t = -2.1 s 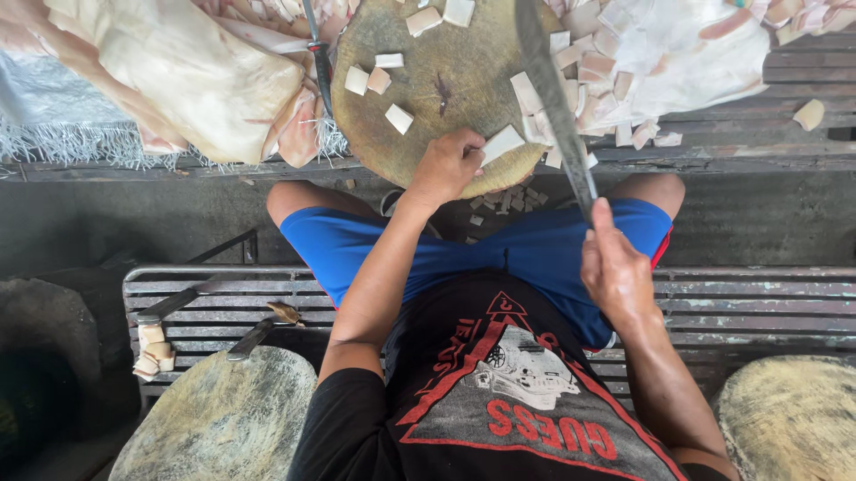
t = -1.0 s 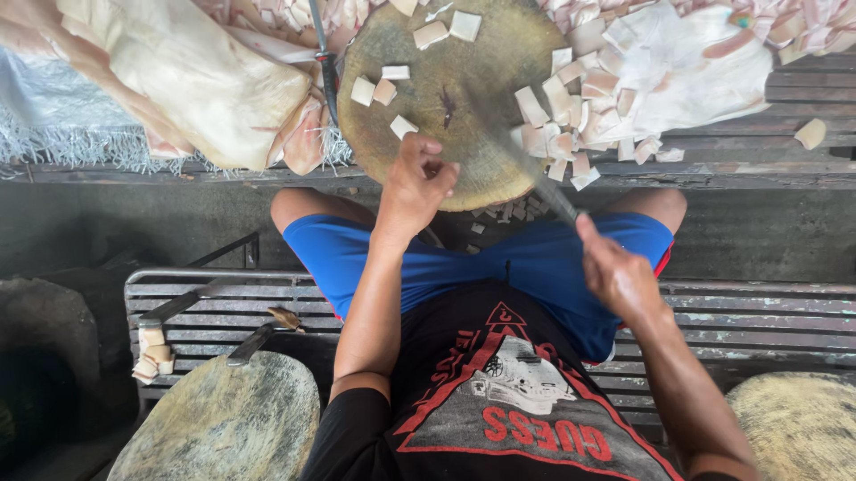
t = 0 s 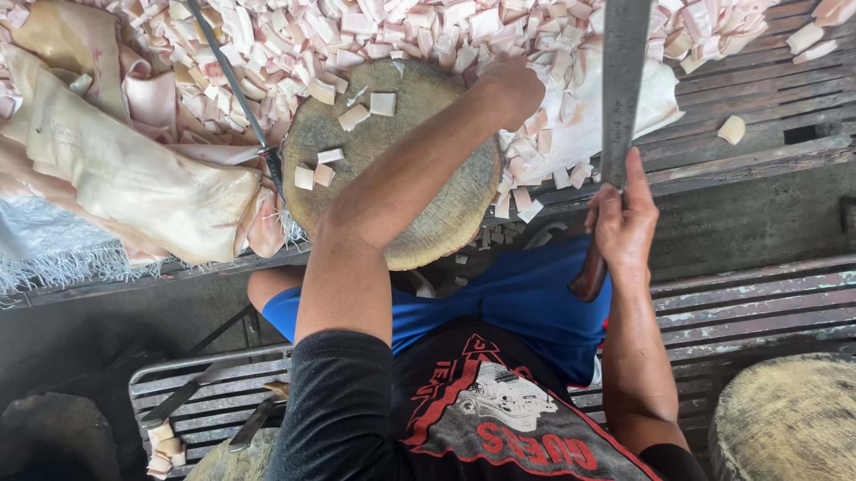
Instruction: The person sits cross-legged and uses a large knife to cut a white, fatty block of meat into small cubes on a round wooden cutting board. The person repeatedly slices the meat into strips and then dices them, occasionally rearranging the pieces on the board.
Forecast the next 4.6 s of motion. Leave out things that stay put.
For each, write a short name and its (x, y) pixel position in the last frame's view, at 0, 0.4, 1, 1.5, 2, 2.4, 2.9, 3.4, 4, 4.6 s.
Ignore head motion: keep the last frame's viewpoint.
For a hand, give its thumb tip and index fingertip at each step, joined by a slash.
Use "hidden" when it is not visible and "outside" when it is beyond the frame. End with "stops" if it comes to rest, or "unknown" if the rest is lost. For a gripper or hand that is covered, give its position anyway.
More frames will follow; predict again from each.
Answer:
large machete knife: (619, 114) (599, 103) (621, 89) (667, 78) (546, 137) (488, 161) (497, 156) (483, 154) (478, 148) (508, 142)
large white slab of pork skin: (588, 107) (614, 100) (604, 106) outside (442, 159) (441, 169) (433, 166) (433, 166) (451, 157) (442, 156)
left hand: (509, 109)/(511, 107) (517, 104)/(516, 102) (520, 112)/(521, 100) (522, 14)/(534, 2) (368, 204)/(373, 198) (411, 185)/(368, 146) (357, 133)/(337, 102) (314, 106)/(300, 78) (408, 210)/(403, 183) (395, 191)/(349, 177)
right hand: (610, 191)/(635, 150) (591, 174)/(616, 133) (607, 164)/(635, 119) (638, 150)/(681, 104) (556, 219)/(570, 177) (533, 251)/(533, 213) (528, 236)/(532, 197) (514, 237)/(520, 196) (508, 231)/(511, 185) (532, 229)/(540, 187)

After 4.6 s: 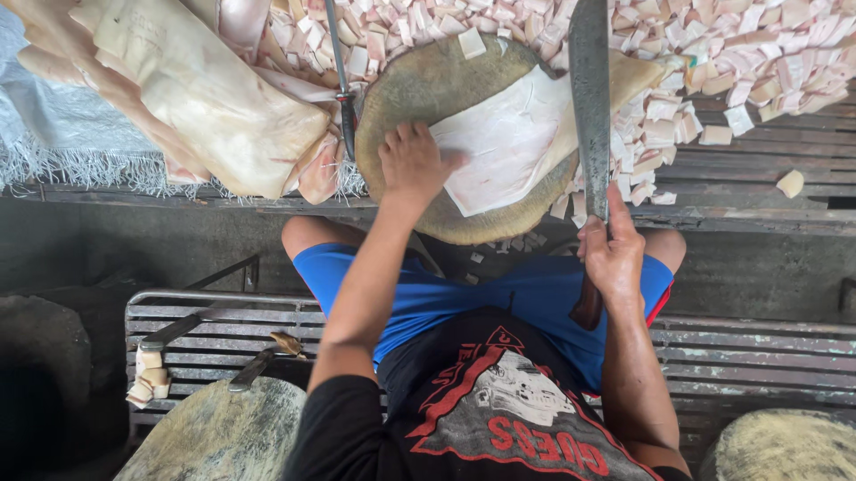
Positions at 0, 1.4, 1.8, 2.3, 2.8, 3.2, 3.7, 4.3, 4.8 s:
large machete knife: (593, 134) (688, 146) (540, 171) (581, 163) (524, 186) (487, 168) (492, 169) (497, 174) (501, 173)
large white slab of pork skin: (515, 136) hidden (500, 150) (483, 158) (482, 168) (488, 168) (483, 172) (495, 165) (520, 150)
right hand: (594, 223)/(612, 185) (658, 227)/(695, 185) (572, 266)/(578, 231) (600, 285)/(624, 257) (578, 283)/(576, 248) (541, 257)/(536, 219) (544, 265)/(541, 227) (556, 271)/(561, 236) (557, 267)/(554, 233)

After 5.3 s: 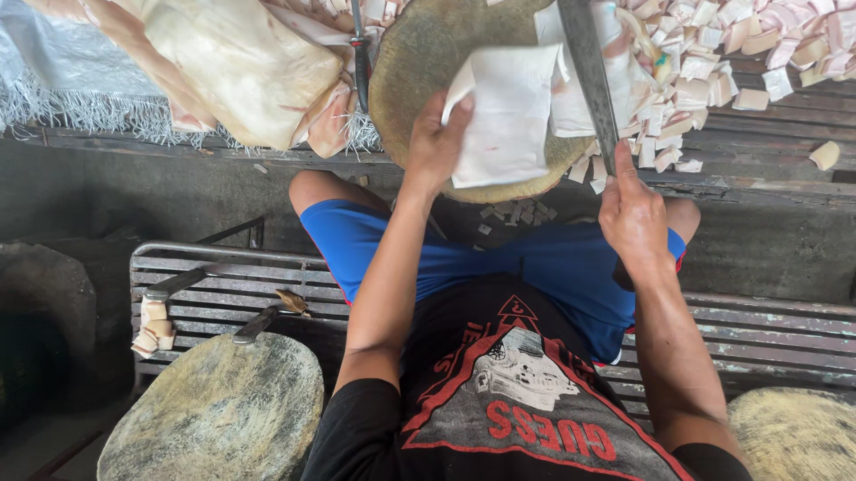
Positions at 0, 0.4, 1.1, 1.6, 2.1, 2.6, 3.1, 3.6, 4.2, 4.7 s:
large machete knife: (595, 87) (540, 126) (528, 139) (525, 122) (510, 133) (574, 109) (552, 119) (539, 109) (528, 116) (521, 114)
large white slab of pork skin: (595, 67) (574, 74) stops
square sheet of pork skin: (504, 116) (494, 128) (487, 130) (478, 148) (466, 157) (490, 125) (495, 147) (487, 148) (475, 131) (490, 129)
left hand: (469, 98)/(471, 93) (458, 146)/(443, 139) (445, 144)/(452, 157) (446, 165)/(454, 173) (442, 171)/(450, 180) (452, 107)/(447, 89) (468, 130)/(471, 114) (462, 131)/(461, 115) (464, 122)/(463, 102) (454, 111)/(450, 93)
right hand: (611, 183)/(623, 142) (574, 247)/(581, 206) (578, 262)/(587, 221) (568, 230)/(574, 191) (560, 241)/(561, 197) (604, 218)/(611, 176) (570, 232)/(583, 193) (581, 232)/(598, 193) (570, 228)/(574, 187) (560, 223)/(565, 181)

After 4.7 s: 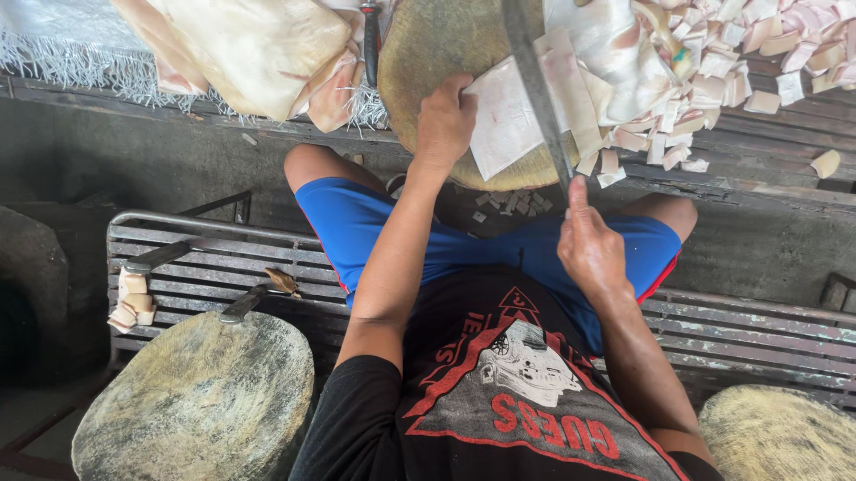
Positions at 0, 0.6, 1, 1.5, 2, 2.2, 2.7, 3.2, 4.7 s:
large machete knife: (540, 104) (525, 108) (529, 108) (526, 109) (528, 88) (558, 106) (521, 118) (512, 121) (656, 114)
square sheet of pork skin: (506, 118) (503, 124) (515, 137) (556, 185) (531, 144) (514, 136) (500, 135) (497, 138) hidden
left hand: (470, 97)/(467, 78) (466, 102)/(467, 86) (506, 124)/(500, 105) (542, 193)/(551, 181) (513, 126)/(512, 116) (492, 121)/(482, 105) (472, 117)/(454, 99) (485, 133)/(464, 108) (514, 123)/(532, 101)
right hand: (571, 218)/(581, 176) (569, 227)/(579, 188) (569, 222)/(576, 174) (570, 217)/(574, 177) (572, 201)/(577, 172) (581, 211)/(594, 168) (573, 228)/(581, 187) (568, 238)/(570, 191) (635, 205)/(670, 163)

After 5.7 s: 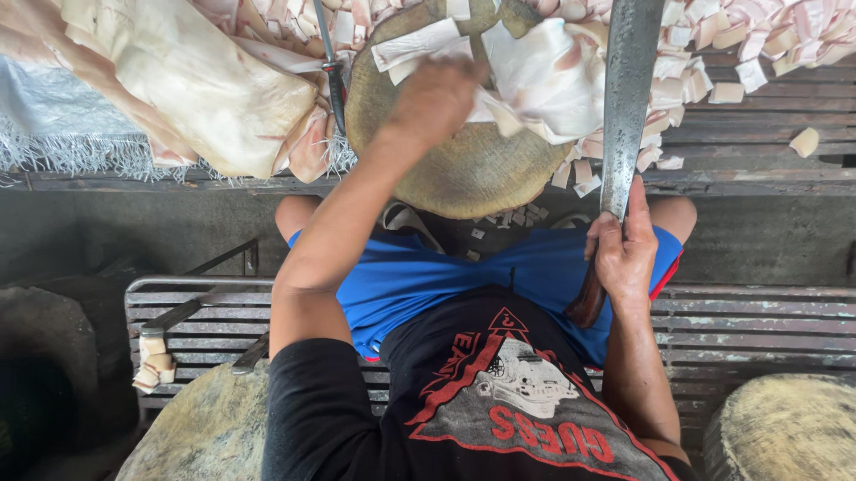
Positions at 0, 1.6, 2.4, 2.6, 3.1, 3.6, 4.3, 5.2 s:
large machete knife: (625, 127) (616, 123) (615, 145) (602, 149) (634, 154) (568, 141) (552, 159) (526, 165)
large white slab of pork skin: (548, 77) hidden (382, 42) stops
curled strip of pork skin: (498, 112) (443, 91) (488, 62) (529, 160) (522, 167) (512, 176) (477, 190) (476, 190)
right hand: (609, 218)/(639, 173) (604, 218)/(634, 173) (604, 237)/(632, 190) (601, 245)/(626, 201) (614, 265)/(635, 234) (594, 270)/(607, 233) (584, 274)/(594, 240) (570, 278)/(577, 243)

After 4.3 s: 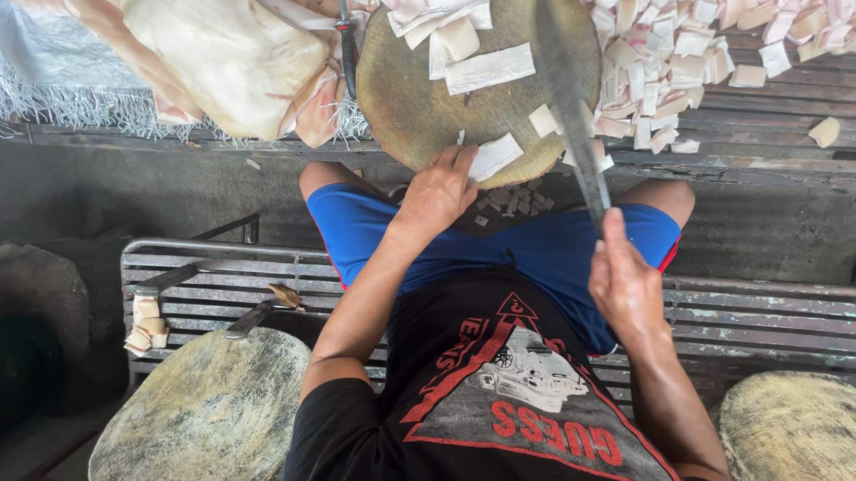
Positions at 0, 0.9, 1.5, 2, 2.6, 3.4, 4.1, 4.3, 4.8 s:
large machete knife: (572, 127) (546, 132) (524, 155) (696, 97) (674, 110) (564, 142) (578, 126) (530, 149) (610, 103)
flat strip of pork skin: (490, 68) (490, 68) (490, 68) (503, 73) (543, 127) (517, 148) (512, 148) (501, 153) hidden
left hand: (473, 185)/(471, 148) (490, 179)/(480, 141) (387, 116)/(364, 98) (497, 101)/(492, 58) (528, 153)/(532, 111) (488, 163)/(501, 150) (482, 158)/(493, 153) (480, 153)/(488, 149) (442, 90)/(423, 58)
right hand: (598, 248)/(611, 211) (584, 251)/(595, 213) (580, 271)/(585, 234) (681, 197)/(704, 157) (653, 220)/(688, 185) (603, 241)/(609, 200) (600, 253)/(616, 215) (584, 254)/(584, 213) (626, 215)/(639, 175)

